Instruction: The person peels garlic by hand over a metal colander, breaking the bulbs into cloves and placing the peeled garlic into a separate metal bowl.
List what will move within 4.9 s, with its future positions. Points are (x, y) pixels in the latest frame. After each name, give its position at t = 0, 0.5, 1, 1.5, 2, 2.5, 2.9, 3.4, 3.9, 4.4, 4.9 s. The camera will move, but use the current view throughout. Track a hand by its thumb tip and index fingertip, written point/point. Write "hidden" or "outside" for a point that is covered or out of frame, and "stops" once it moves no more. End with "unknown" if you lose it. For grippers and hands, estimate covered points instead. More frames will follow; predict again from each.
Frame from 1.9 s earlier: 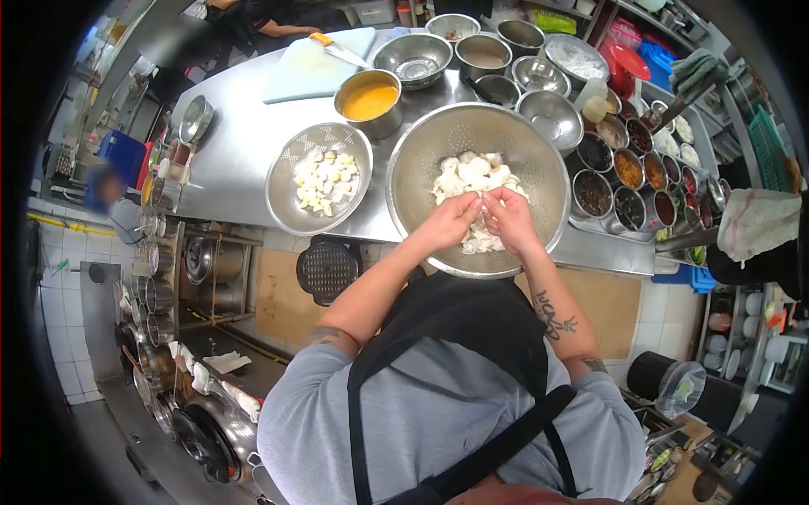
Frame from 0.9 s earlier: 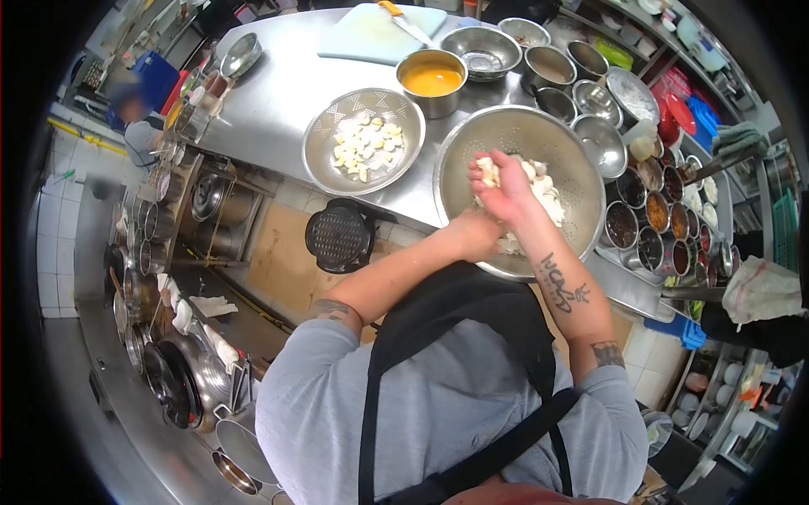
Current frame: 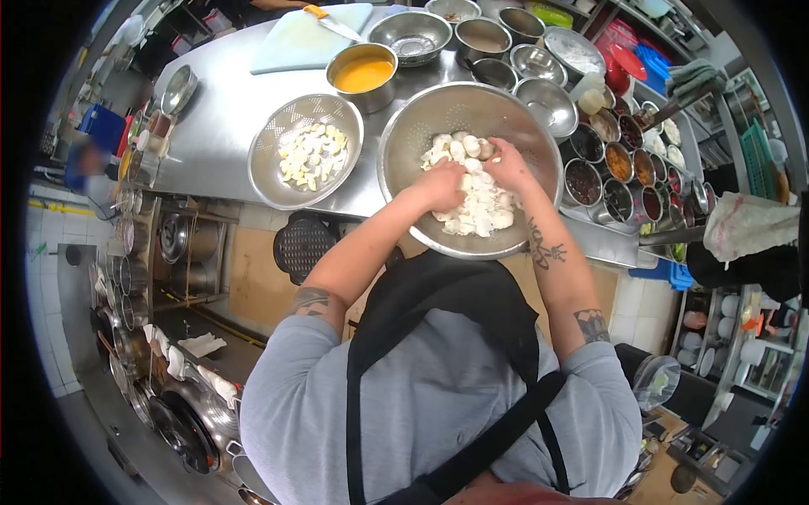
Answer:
white garlic bulb: (487, 150) (489, 160) (466, 170) (467, 158) (464, 160) (464, 165) (467, 169) (471, 157) (462, 164) (470, 161) (472, 161)
left hand: (460, 195)/(463, 170) (474, 164)/(473, 156) (463, 154)/(475, 161) (473, 154)/(476, 151) (461, 151)/(472, 151) (466, 150)/(472, 151) (470, 151)/(470, 152) (464, 145)/(476, 148) (460, 145)/(470, 152) (464, 152)/(475, 150) (470, 147)/(470, 153)
right hand: (486, 166)/(489, 143) (487, 177)/(493, 147) (474, 174)/(476, 169) (486, 159)/(487, 166) (487, 159)/(490, 159) (474, 154)/(464, 154) (474, 158)/(470, 161) (468, 159)/(467, 159) (493, 155)/(490, 160) (479, 155)/(479, 151) (471, 161)/(469, 152)

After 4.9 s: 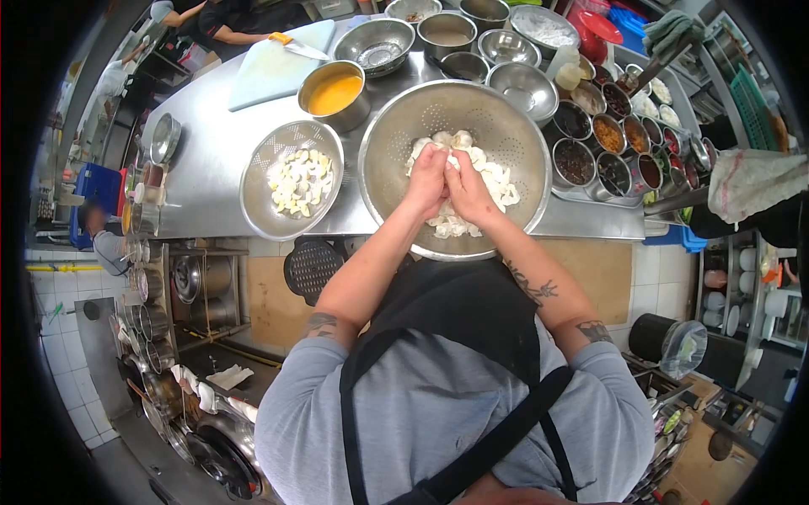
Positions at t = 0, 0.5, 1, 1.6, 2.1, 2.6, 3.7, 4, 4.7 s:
right hand: (449, 164)/(447, 154) (472, 153)/(469, 161) (446, 175)/(454, 169) (462, 161)/(466, 172) (470, 156)/(465, 162) (464, 156)/(465, 146) (479, 149)/(473, 164) (473, 160)/(483, 148) (450, 166)/(452, 157)

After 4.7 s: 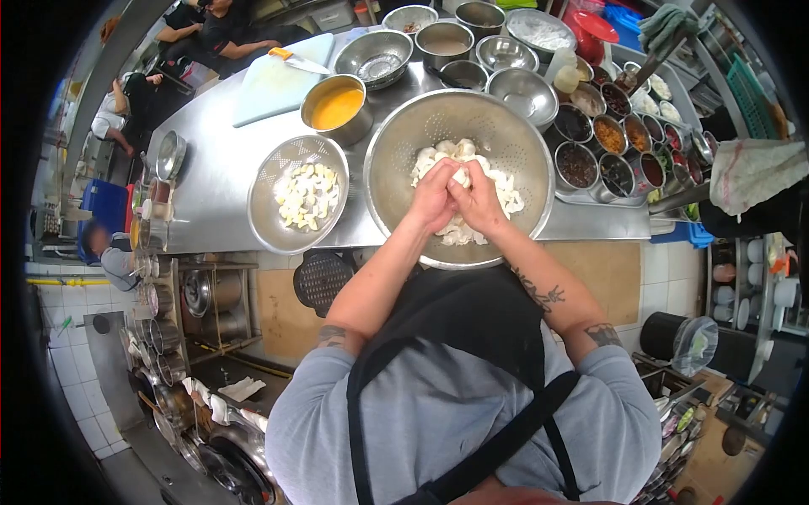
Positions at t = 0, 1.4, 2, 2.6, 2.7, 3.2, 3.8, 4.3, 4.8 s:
white garlic bulb: (460, 177) (458, 180) (456, 184) (459, 187) (460, 181) (461, 188) (455, 184) (462, 189) (443, 182)
left hand: (452, 163)/(462, 167) (454, 170)/(460, 173) (451, 170)/(464, 174) (456, 173)/(471, 174) (454, 171)/(468, 174) (458, 174)/(468, 181) (450, 170)/(466, 179) (461, 171)/(468, 177) (432, 158)/(442, 161)
right hand: (453, 176)/(454, 167) (466, 181)/(456, 168) (461, 169)/(453, 175) (463, 170)/(462, 178) (466, 166)/(464, 176) (464, 168)/(465, 176) (453, 174)/(460, 172) (466, 166)/(470, 167) (470, 139)/(464, 141)

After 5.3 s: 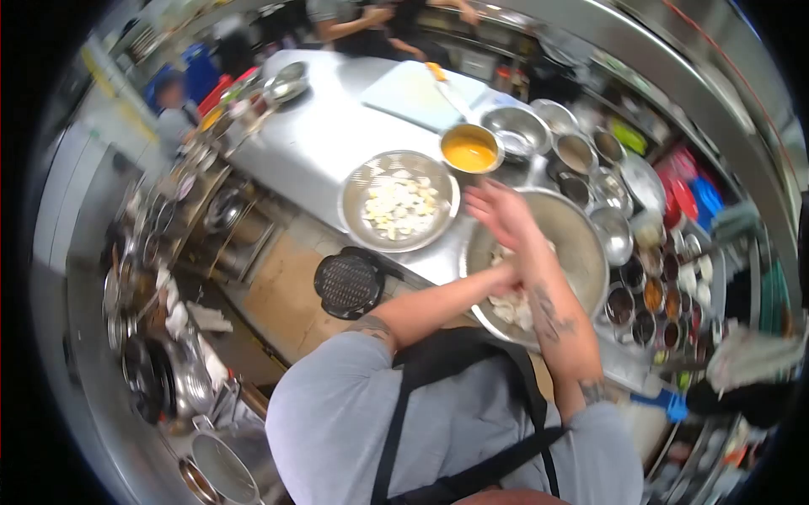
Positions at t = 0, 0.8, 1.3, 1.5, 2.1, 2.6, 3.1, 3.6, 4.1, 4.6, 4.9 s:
garlic stem piece: hidden hidden hidden hidden hidden (556, 281) (490, 195) hidden hidden hidden hidden
right hand: (486, 183)/(481, 181) (539, 275)/(533, 264) (543, 268)/(539, 261) (539, 274)/(539, 262) (553, 266)/(551, 265) (568, 270)/(558, 271) (540, 205)/(529, 197) (535, 279)/(535, 274) (544, 276)/(543, 283) (550, 276)/(551, 279) (547, 263)/(543, 268)

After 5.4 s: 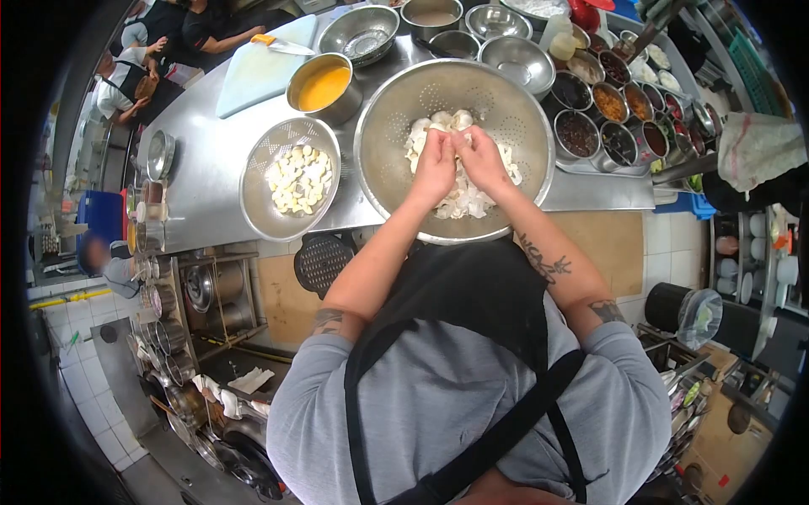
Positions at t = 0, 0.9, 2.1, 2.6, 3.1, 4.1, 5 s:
white garlic bulb: (453, 139) (447, 140) (450, 141) (452, 148) (447, 148) (458, 154) (464, 162)
left hand: (450, 138)/(452, 145) (448, 146)/(450, 137) (443, 137)/(452, 138) (449, 141)/(452, 145) (448, 148)/(453, 154) (452, 143)/(450, 139) (447, 146)/(444, 160)
right hand: (460, 135)/(460, 145) (459, 136)/(458, 144) (462, 135)/(460, 154) (456, 149)/(452, 141) (452, 159)/(448, 139) (462, 131)/(459, 152) (467, 135)/(460, 141)

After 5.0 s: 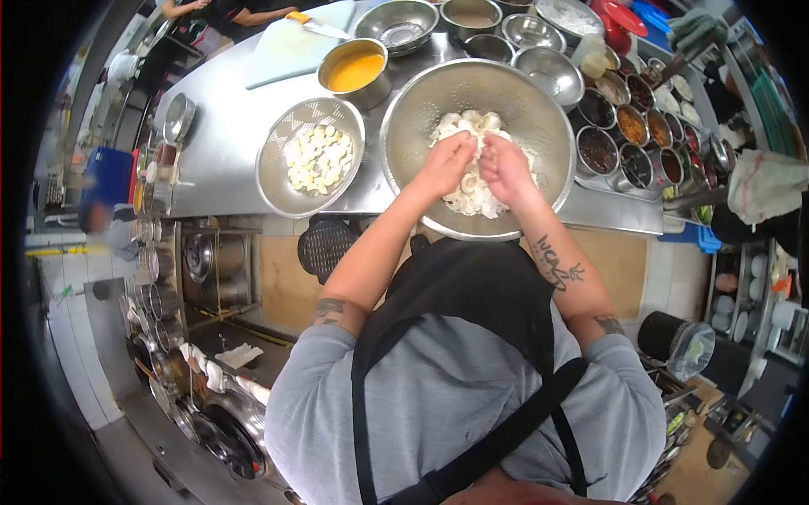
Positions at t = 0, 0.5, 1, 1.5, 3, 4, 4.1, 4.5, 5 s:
white garlic bulb: (488, 162) (356, 140) hidden hidden hidden hidden hidden hidden hidden
white garlic bulb: hidden hidden hidden (468, 160) (473, 154) (479, 142) (477, 146) (477, 147) (465, 143)
left hand: (474, 143)/(469, 156) (471, 180)/(468, 159) (446, 159)/(437, 138) (459, 155)/(455, 136) (474, 139)/(472, 150) (473, 141)/(481, 136) (472, 141)/(479, 139) (478, 144)/(485, 145) (463, 144)/(467, 138)
right hand: (494, 136)/(486, 141) (357, 111)/(343, 128) (474, 161)/(470, 155) (468, 170)/(467, 157) (471, 166)/(472, 165) (486, 146)/(490, 149) (483, 151)/(488, 150) (487, 148)/(486, 150) (475, 153)/(476, 153)

